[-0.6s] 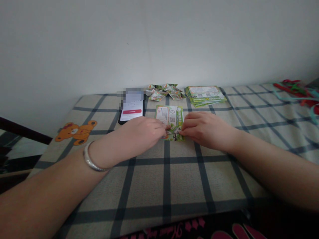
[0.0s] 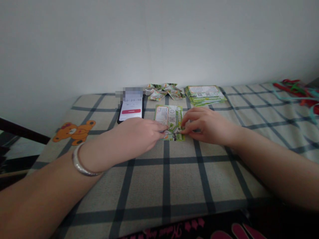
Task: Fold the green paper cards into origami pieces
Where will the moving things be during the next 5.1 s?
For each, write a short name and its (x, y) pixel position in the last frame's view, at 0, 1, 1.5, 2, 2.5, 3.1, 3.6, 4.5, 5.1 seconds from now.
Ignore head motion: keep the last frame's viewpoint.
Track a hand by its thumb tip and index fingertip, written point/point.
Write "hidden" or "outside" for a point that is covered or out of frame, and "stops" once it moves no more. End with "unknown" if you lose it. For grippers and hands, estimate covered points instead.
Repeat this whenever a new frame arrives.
folded green and white paper piece: (172, 131) (172, 130) (171, 129) (171, 127) (171, 125) (172, 123) (173, 122) (172, 122) (170, 123)
left hand: (158, 135)/(164, 137) (167, 133)/(166, 132) (167, 131)/(168, 125) (167, 130)/(169, 124) (166, 123)/(168, 119) (165, 121)/(173, 116) (169, 123)/(174, 117) (170, 125)/(173, 118) (170, 127)/(171, 118)
right hand: (186, 134)/(183, 136) (178, 132)/(177, 129) (178, 130)/(177, 129) (179, 126)/(179, 126) (178, 129)/(176, 129) (176, 128)/(177, 124) (175, 127)/(177, 125) (177, 126)/(173, 120) (175, 126)/(171, 119)

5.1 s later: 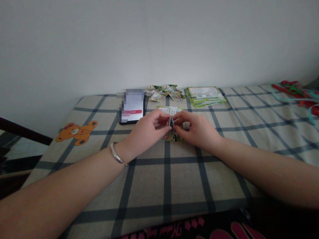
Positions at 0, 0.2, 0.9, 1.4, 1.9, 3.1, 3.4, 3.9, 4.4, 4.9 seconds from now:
left hand: (171, 128)/(172, 120) (171, 129)/(172, 121) (167, 130)/(172, 127) (170, 130)/(172, 130) (167, 131)/(171, 128) (170, 124)/(169, 119) (169, 124)/(170, 117) (169, 125)/(170, 119) (170, 126)/(171, 122) (170, 126)/(171, 122)
right hand: (176, 128)/(172, 121) (177, 126)/(172, 123) (178, 125)/(172, 125) (180, 127)/(174, 128) (173, 131)/(176, 125) (173, 130)/(173, 121) (173, 129)/(172, 121) (174, 128)/(173, 126) (173, 128)/(176, 130) (175, 125)/(178, 127)

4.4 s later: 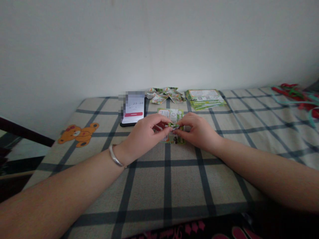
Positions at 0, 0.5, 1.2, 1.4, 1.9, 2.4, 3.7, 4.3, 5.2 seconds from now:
left hand: (171, 129)/(172, 125) (171, 129)/(172, 125) (167, 129)/(165, 133) (168, 130)/(166, 133) (168, 129)/(168, 131) (168, 130)/(168, 133) (169, 126)/(168, 124) (168, 125)/(167, 121) (170, 130)/(170, 117)
right hand: (174, 131)/(177, 133) (176, 128)/(178, 130) (173, 132)/(174, 131) (175, 130)/(178, 133) (175, 130)/(174, 129) (175, 130)/(175, 131) (176, 127)/(176, 124) (174, 128)/(176, 125) (175, 125)/(175, 121)

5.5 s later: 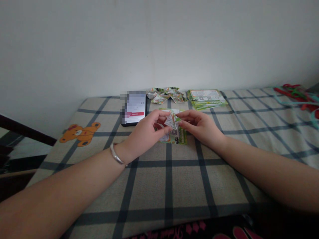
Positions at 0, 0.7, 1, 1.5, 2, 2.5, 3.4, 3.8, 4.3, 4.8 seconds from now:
folded green and white paper piece: (172, 122) (174, 128) (174, 128) (175, 129) (173, 124) (174, 127) (173, 123) (174, 123) (175, 124) (174, 126)
left hand: (171, 129)/(171, 116) (172, 129)/(172, 130) (171, 129)/(171, 131) (171, 130)/(172, 132) (168, 128)/(168, 130) (168, 128)/(173, 127) (167, 126)/(169, 121) (165, 124)/(169, 117) (168, 126)/(171, 122) (172, 129)/(172, 123)
right hand: (177, 124)/(175, 118) (176, 129)/(175, 129) (177, 130)/(175, 129) (179, 132)/(175, 131) (181, 129)/(182, 129) (179, 131)/(178, 130) (181, 126)/(184, 125) (184, 123)/(184, 120) (182, 128)/(177, 125) (178, 131)/(177, 128)

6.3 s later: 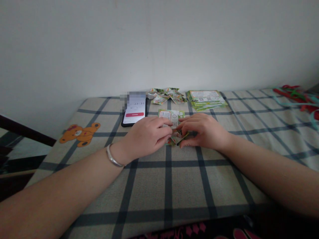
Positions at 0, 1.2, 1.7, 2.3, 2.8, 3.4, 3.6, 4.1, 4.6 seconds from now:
folded green and white paper piece: (176, 136) (173, 135) (172, 135) (170, 133) (170, 134) (171, 134) (171, 135) (173, 135) (175, 135)
left hand: (169, 135)/(169, 136) (170, 138)/(168, 134) (169, 136)/(163, 134) (170, 133)/(163, 134) (170, 135)/(163, 134) (169, 135)/(166, 132) (169, 137)/(165, 133) (169, 137)/(171, 137) (169, 139)/(173, 138)
right hand: (179, 147)/(183, 138) (180, 139)/(180, 137) (178, 137)/(181, 136) (174, 134)/(180, 134) (175, 134)/(180, 135) (174, 135)/(180, 134) (174, 135)/(180, 135) (177, 134)/(180, 135) (180, 133)/(179, 134)

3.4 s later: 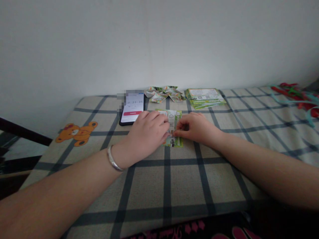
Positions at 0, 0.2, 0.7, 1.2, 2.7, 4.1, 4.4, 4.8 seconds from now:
left hand: (167, 133)/(164, 130) (167, 135)/(163, 131) (167, 135)/(169, 135) (167, 137)/(172, 136) (158, 136)/(158, 138) (170, 130)/(172, 124) (171, 130)/(172, 123) (169, 132)/(171, 125)
right hand: (173, 133)/(178, 132) (173, 133)/(178, 133) (175, 132)/(178, 133) (178, 131)/(178, 131) (175, 132)/(179, 131) (181, 125)/(181, 122) (182, 124)/(179, 123) (182, 125)/(179, 126)

